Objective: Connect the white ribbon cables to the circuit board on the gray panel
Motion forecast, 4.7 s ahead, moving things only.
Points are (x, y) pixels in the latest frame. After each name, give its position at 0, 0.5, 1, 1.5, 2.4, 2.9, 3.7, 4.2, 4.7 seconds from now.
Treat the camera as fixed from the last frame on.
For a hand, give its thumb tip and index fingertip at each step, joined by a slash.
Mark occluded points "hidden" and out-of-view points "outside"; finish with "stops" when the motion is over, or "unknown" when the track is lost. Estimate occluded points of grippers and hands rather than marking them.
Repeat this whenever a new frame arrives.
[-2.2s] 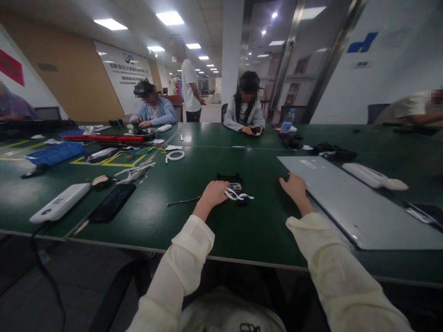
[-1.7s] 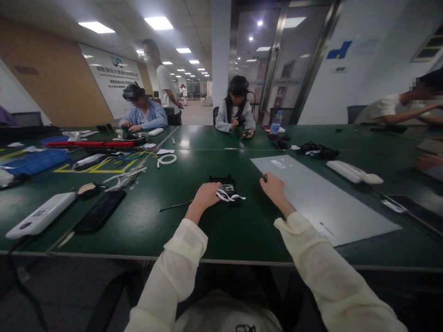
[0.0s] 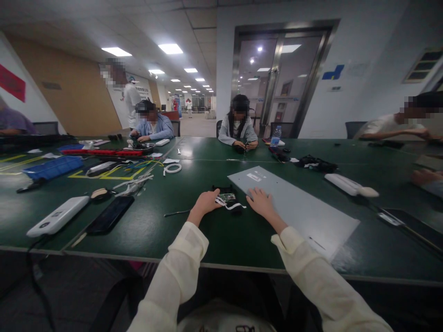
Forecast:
gray metal panel: (292, 206) (287, 205) (283, 204) (281, 204) (278, 204) (248, 210) (225, 209) stops
circuit board in black frame: (225, 196) (223, 197) (223, 198) (223, 196) (221, 182) (222, 179) (222, 198) stops
white ribbon cable: hidden hidden hidden hidden (218, 195) (216, 192) (215, 206) (213, 191) (227, 200)
white ribbon cable: hidden hidden hidden hidden (212, 199) (212, 196) (210, 211) (206, 192) (204, 189)
left hand: (223, 205)/(219, 196) (220, 203)/(218, 195) (221, 205)/(218, 199) (218, 202)/(219, 198) (213, 189)/(211, 186) (213, 185)/(211, 181) (216, 211)/(217, 199) (205, 191)/(210, 189) (217, 196)/(224, 190)

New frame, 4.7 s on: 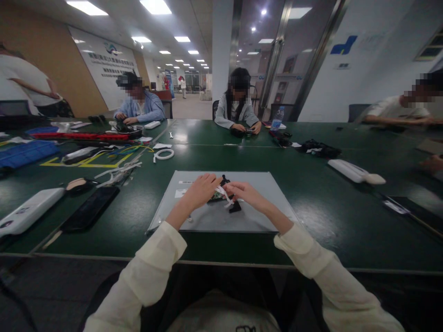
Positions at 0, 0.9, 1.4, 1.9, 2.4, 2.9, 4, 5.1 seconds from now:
circuit board in black frame: (218, 195) (218, 195) (218, 195) (218, 195) (218, 195) (218, 195) (226, 191) (227, 191)
white ribbon cable: (226, 194) (252, 184) (252, 184) (254, 185) (254, 185) (268, 190) stops
white ribbon cable: (199, 178) (196, 172) (192, 172) (189, 176) (189, 180) hidden hidden (189, 183)
left hand: (214, 187)/(223, 180) (199, 177)/(195, 179) (192, 178)/(193, 181) (191, 178)/(192, 179) (190, 187)/(191, 184) (192, 180)/(191, 165) (200, 181)/(205, 178) (218, 200)/(221, 190)
right hand: (228, 187)/(222, 190) (258, 184)/(260, 187) (259, 183)/(266, 182) (262, 177)/(265, 174) (261, 177)/(261, 173) (236, 194)/(231, 183) (236, 197)/(233, 194) (243, 207)/(241, 203)

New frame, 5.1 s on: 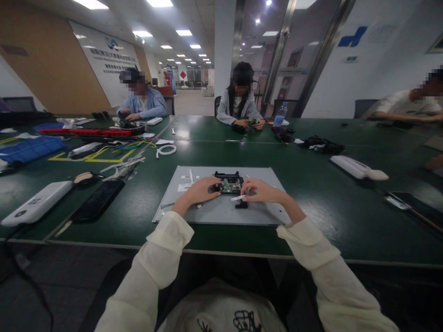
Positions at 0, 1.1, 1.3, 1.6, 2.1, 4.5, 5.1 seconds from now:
white ribbon cable: (237, 197) (244, 198) (247, 196) (255, 186) (248, 188) (237, 165) (236, 164)
left hand: (219, 194)/(223, 184) (240, 200)/(239, 201) (245, 199)/(244, 201) (253, 189)/(250, 190) (240, 192)/(242, 192) unknown
right hand: (244, 200)/(242, 197) (251, 198)/(248, 196) (252, 198)/(245, 192) (255, 195)/(249, 194) (254, 187)/(254, 191) (237, 194)/(237, 171) (236, 194)/(236, 172)

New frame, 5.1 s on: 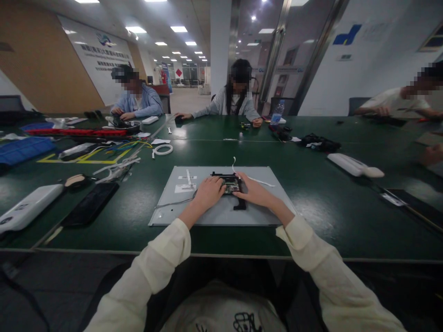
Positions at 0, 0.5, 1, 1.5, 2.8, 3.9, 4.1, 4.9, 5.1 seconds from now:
white ribbon cable: (234, 164) (231, 180) (236, 189) (237, 191) (241, 194) (241, 198) stops
left hand: (225, 187)/(224, 183) (223, 176)/(225, 167) (233, 192)/(234, 198) (235, 192)/(235, 199) (236, 193)/(232, 204) (233, 197)/(232, 203) stops
right hand: (235, 195)/(234, 172) (240, 181)/(236, 184) (239, 183)/(237, 186) (241, 193)/(241, 195) (247, 191)/(248, 196) (246, 194)/(251, 200) stops

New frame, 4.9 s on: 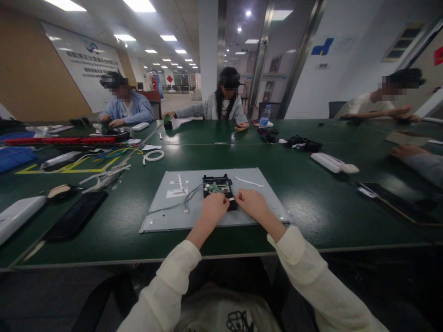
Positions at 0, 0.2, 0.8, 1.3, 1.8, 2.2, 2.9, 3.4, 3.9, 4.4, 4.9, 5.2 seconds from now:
white ribbon cable: (249, 183) (249, 183) (249, 183) (249, 183) (242, 180) (241, 171) (235, 170) (228, 169) (227, 174) (225, 173) (228, 178) (227, 178)
left hand: (226, 200)/(223, 204) (226, 199)/(223, 203) (226, 200)/(220, 203) (219, 200)/(215, 203) (218, 199)/(215, 203) (219, 187)/(219, 184) (219, 187)/(220, 181) (230, 170)/(229, 176) (224, 169)/(225, 165) (213, 168)/(217, 162) (219, 179)/(224, 173) (220, 180)/(224, 176)
right hand: (237, 197)/(241, 201) (237, 197)/(241, 200) (238, 196)/(243, 197) (250, 183)/(247, 178) (239, 179)/(238, 179) (238, 171)/(239, 171) (235, 172)/(234, 168) (229, 175)/(231, 159) (230, 177)/(229, 177) (230, 178)/(229, 180) stops

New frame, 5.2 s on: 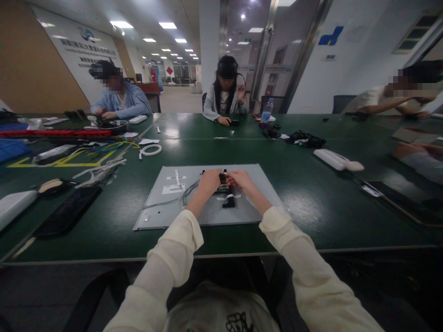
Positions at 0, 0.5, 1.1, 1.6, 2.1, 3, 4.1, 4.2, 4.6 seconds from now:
white ribbon cable: (177, 178) (177, 178) (177, 178) (177, 178) (177, 178) hidden (178, 174) (178, 172) (187, 184)
left hand: (218, 176)/(223, 172) (216, 175)/(221, 168) (218, 178)/(223, 174) (216, 178)/(222, 172) (217, 178)/(222, 173) (186, 166)/(190, 161) (174, 169)/(177, 168) (175, 165)/(178, 164) (188, 171)/(189, 172)
right hand: (225, 174)/(226, 177) (226, 173)/(225, 177) (230, 175)/(229, 180) (233, 179)/(235, 185) (231, 182)/(236, 184) (236, 179)/(238, 181) (231, 177)/(232, 180) (231, 177)/(231, 179) (220, 180)/(217, 177)

